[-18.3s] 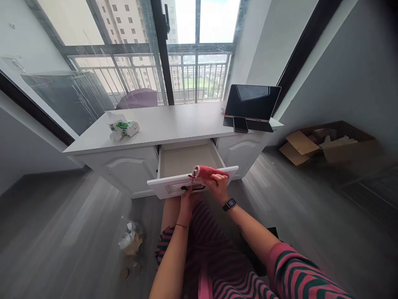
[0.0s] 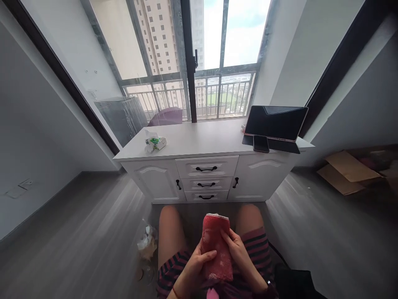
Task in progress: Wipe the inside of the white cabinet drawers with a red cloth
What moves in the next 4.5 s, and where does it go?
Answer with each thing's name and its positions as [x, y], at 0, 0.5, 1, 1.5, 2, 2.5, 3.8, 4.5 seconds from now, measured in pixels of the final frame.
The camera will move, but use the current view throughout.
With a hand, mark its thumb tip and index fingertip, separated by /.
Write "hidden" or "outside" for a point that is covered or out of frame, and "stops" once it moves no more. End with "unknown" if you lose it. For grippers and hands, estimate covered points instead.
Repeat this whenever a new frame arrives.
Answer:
red cloth: [216, 247] [207, 224] [193, 219] [197, 214] [201, 205] [197, 212] [193, 198] [205, 170]
white drawer with black handle: [206, 167] [206, 167] [206, 167] [206, 167] [206, 167] [206, 167] [208, 182] [216, 183]
left hand: [216, 252]/[214, 234] [205, 230]/[204, 218] [194, 223]/[193, 214] [197, 218]/[194, 207] [201, 209]/[198, 201] [197, 213]/[194, 207] [192, 195]/[192, 192] [206, 170]/[205, 166]
right hand: [220, 230]/[215, 225] [226, 215]/[220, 211] [239, 211]/[236, 211] [233, 193]/[230, 194] [219, 181]/[216, 184] [207, 176]/[206, 168] [211, 204]/[207, 200] [210, 207]/[207, 202]

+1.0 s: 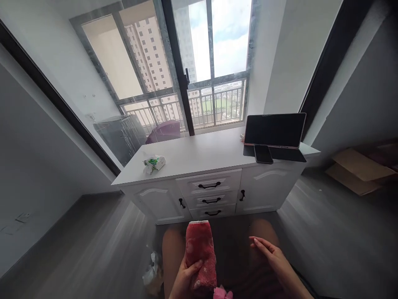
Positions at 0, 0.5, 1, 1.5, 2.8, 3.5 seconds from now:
red cloth: [201, 252] [206, 247] [209, 235] [205, 243] [199, 231] [208, 194]
white drawer with black handle: [209, 184] [209, 184] [209, 184] [209, 183] [213, 202] [222, 202]
left hand: [202, 259]/[201, 245] [206, 253]/[201, 237] [209, 241]/[205, 228] [205, 245]/[201, 234] [197, 228]/[197, 222] [209, 195]/[208, 189]
right hand: [252, 239]/[249, 238] [243, 218]/[239, 218] [225, 202]/[223, 204] [212, 194]/[209, 185] [220, 229]/[214, 225] [219, 231]/[215, 226]

